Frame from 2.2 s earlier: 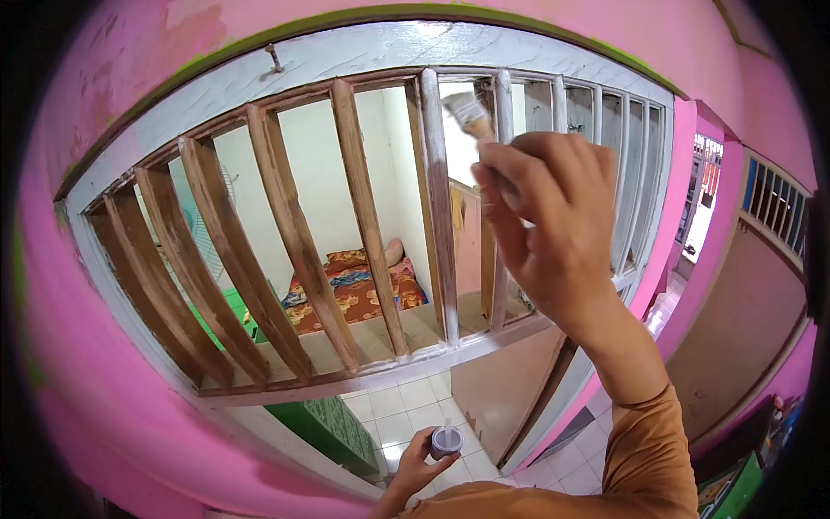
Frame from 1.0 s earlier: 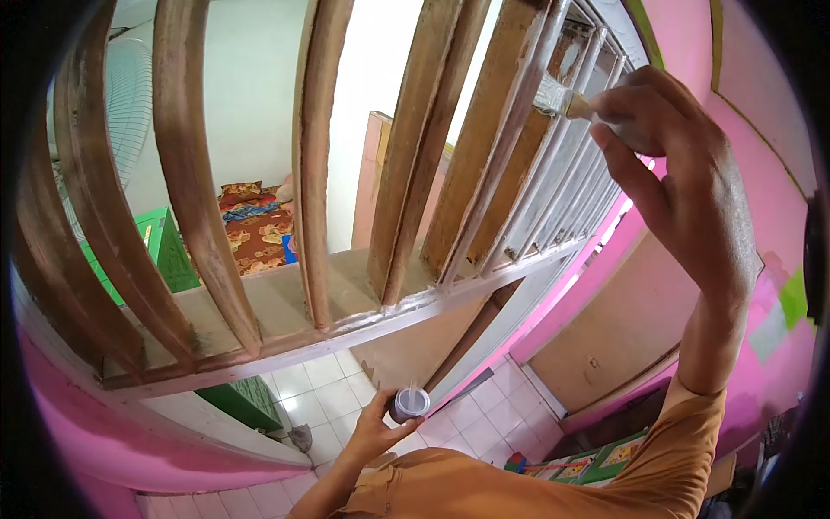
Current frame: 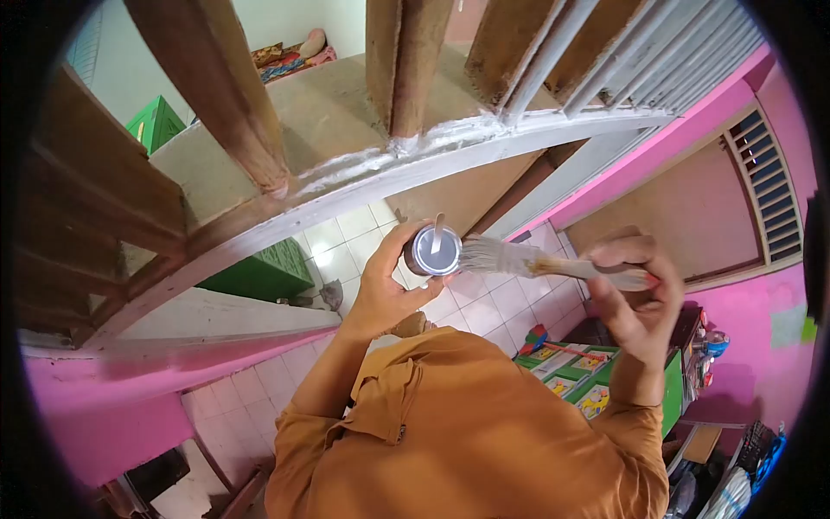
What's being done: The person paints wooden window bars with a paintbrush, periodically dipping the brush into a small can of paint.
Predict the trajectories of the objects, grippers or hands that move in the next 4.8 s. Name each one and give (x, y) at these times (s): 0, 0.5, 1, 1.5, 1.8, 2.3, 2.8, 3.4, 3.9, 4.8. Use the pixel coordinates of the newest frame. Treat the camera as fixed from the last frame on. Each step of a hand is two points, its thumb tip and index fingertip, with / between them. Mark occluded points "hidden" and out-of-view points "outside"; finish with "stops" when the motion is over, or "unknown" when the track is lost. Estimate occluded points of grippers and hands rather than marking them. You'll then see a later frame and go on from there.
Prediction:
wooden paintbrush with red tip: (551, 266) (518, 249) (460, 253) (441, 258) (472, 237) (505, 230) (543, 230) hidden hidden hidden
small paint can with stir stick: (433, 250) (412, 251) (407, 263) (405, 267) (411, 257) (437, 239) (478, 231) (486, 247) (467, 262) (455, 257)
left hand: (444, 279)/(429, 223) (422, 274)/(406, 221) (419, 288)/(397, 237) (420, 290)/(397, 240) (427, 283)/(401, 230) (451, 266)/(429, 210) (492, 262)/(477, 201) (499, 281)/(485, 220) (481, 292)/(466, 239) (472, 289)/(456, 234)
right hand: (593, 285)/(605, 259) (553, 253)/(562, 243) (473, 245)/(485, 241) (437, 251)/(450, 247) (488, 218)/(496, 223) (550, 199)/(540, 214) (580, 208)/(571, 222) unknown

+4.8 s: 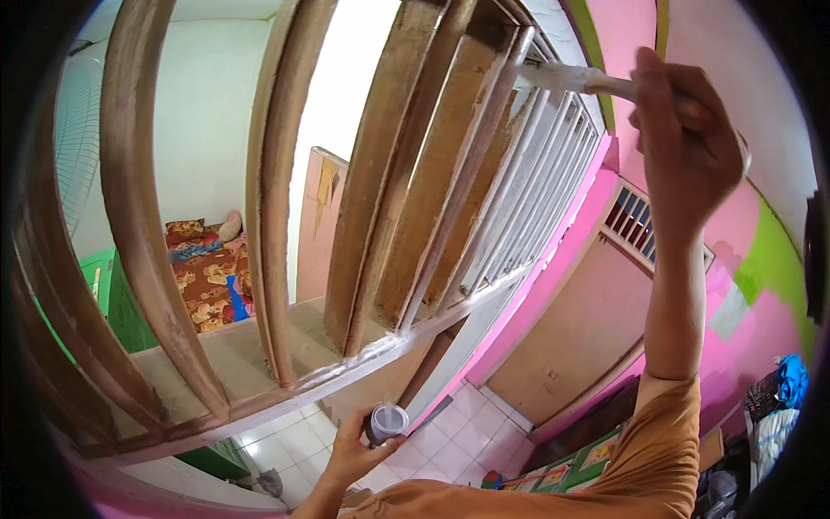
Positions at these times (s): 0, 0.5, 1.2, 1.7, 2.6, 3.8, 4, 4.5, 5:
wooden paintbrush with red tip: (607, 84) (598, 91) (537, 136) (541, 133) (553, 154) (540, 208) (535, 178) (516, 178) (510, 210)
small paint can with stir stick: (386, 423) (379, 427) (387, 429) (386, 433) (382, 438) (369, 440) stops
left hand: (405, 441)/(383, 408) (397, 444)/(374, 411) (403, 446)/(382, 414) (403, 450)/(381, 418) (398, 455)/(379, 422) (386, 455)/(365, 426) stops
right hand: (640, 58)/(641, 63) (624, 66)/(630, 85) (532, 129)/(565, 142) (550, 116)/(564, 127) (558, 142)/(592, 176) (554, 248)/(554, 215) (557, 212)/(544, 185) (547, 214)/(537, 198) (545, 236)/(535, 231)

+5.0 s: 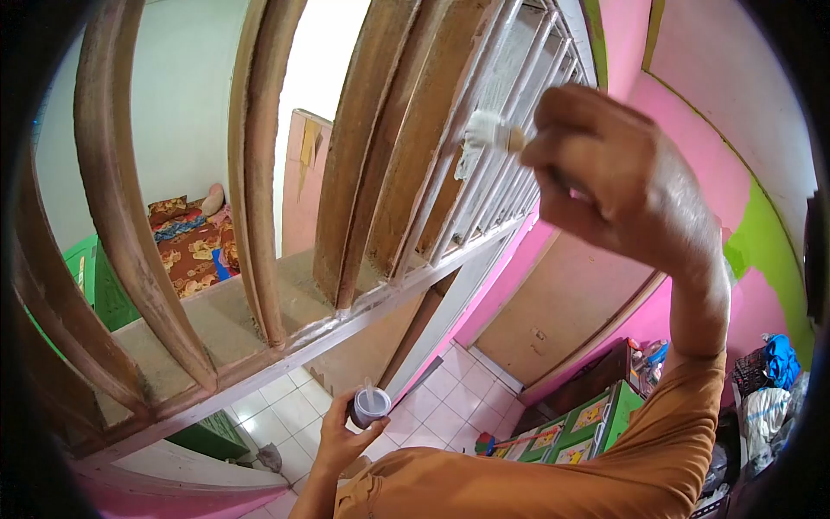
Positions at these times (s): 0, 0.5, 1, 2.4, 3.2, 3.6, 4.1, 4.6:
wooden paintbrush with red tip: (516, 139) (506, 103) (457, 207) (462, 233) (438, 269) (445, 236) (435, 253) (444, 270)
right hand: (552, 168)/(544, 159) (535, 134)/(530, 118) (489, 248)/(489, 242) (484, 281)/(474, 259) (475, 324)/(469, 301) (463, 302)/(461, 281) (468, 317)/(462, 298) (449, 285)/(450, 272)

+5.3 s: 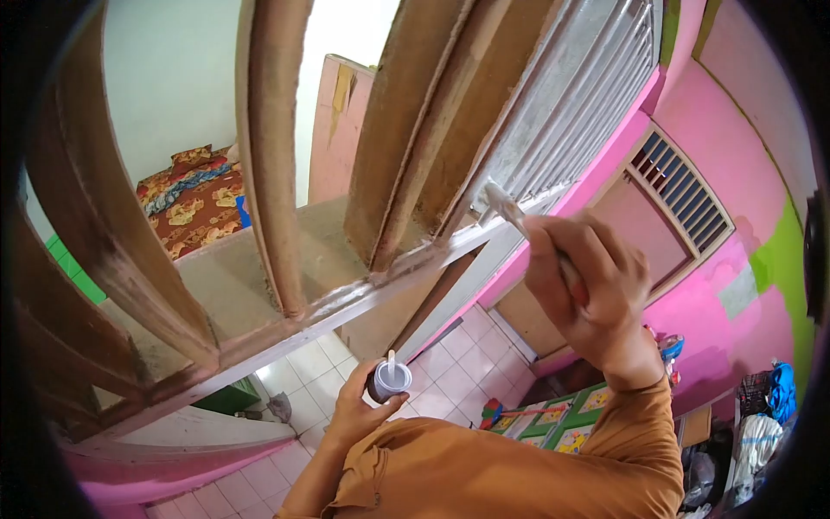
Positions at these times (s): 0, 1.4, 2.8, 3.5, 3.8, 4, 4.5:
wooden paintbrush with red tip: (525, 227) (701, 37) (695, 74) (704, 98) (690, 92) (698, 83) (701, 84)
right hand: (529, 239)/(544, 235) (743, 64)/(729, 57) (715, 107)/(699, 92) (718, 135)/(701, 113) (706, 110)/(685, 93) (716, 106)/(697, 88) (717, 97)/(698, 79)

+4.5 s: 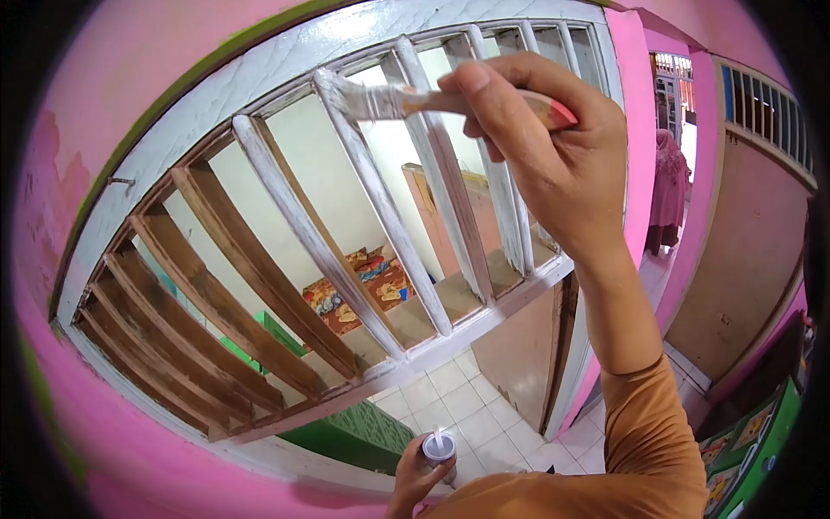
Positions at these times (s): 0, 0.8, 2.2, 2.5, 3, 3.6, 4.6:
wooden paintbrush with red tip: (434, 101) (496, 278) (483, 401) (473, 409) (461, 415) (461, 413) (487, 387)
small paint can with stir stick: (438, 449) (446, 448) (447, 419) (453, 422) (452, 425) (452, 426) (441, 412)
left hand: (453, 462)/(435, 438) (463, 462)/(444, 435) (460, 436)/(442, 401) (460, 441)/(448, 402) (463, 443)/(449, 404) (462, 444)/(447, 405) (454, 428)/(435, 393)
right hand: (473, 75)/(457, 78) (525, 269)/(520, 273) (509, 403)/(499, 387) (496, 411)/(481, 399) (483, 420)/(465, 410) (482, 413)/(468, 405) (508, 361)/(503, 373)

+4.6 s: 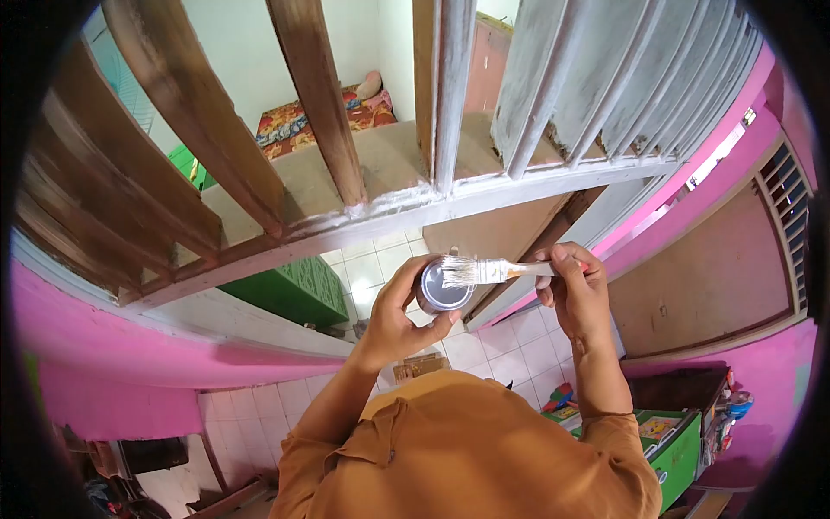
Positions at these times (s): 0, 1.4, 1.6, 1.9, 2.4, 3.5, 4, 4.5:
wooden paintbrush with red tip: (516, 270) (567, 221) (577, 195) (578, 188) (582, 198) (722, 42) (658, 162) hidden
small paint can with stir stick: (445, 285) (461, 280) (455, 284) (439, 297) (425, 315) (415, 327) (397, 330) (396, 333)
left hand: (456, 312)/(442, 257) (474, 312)/(460, 249) (467, 316)/(453, 253) (450, 326)/(435, 268) (437, 342)/(423, 288) (428, 352)/(415, 303) (411, 352)/(397, 308) (412, 353)/(396, 309)
right hand: (555, 247)/(541, 259) (635, 203)/(602, 211) (639, 185)/(610, 187) (620, 184)/(603, 177) (606, 214)/(607, 199) (697, 148)/(770, 94) (660, 211)/(693, 176) unknown

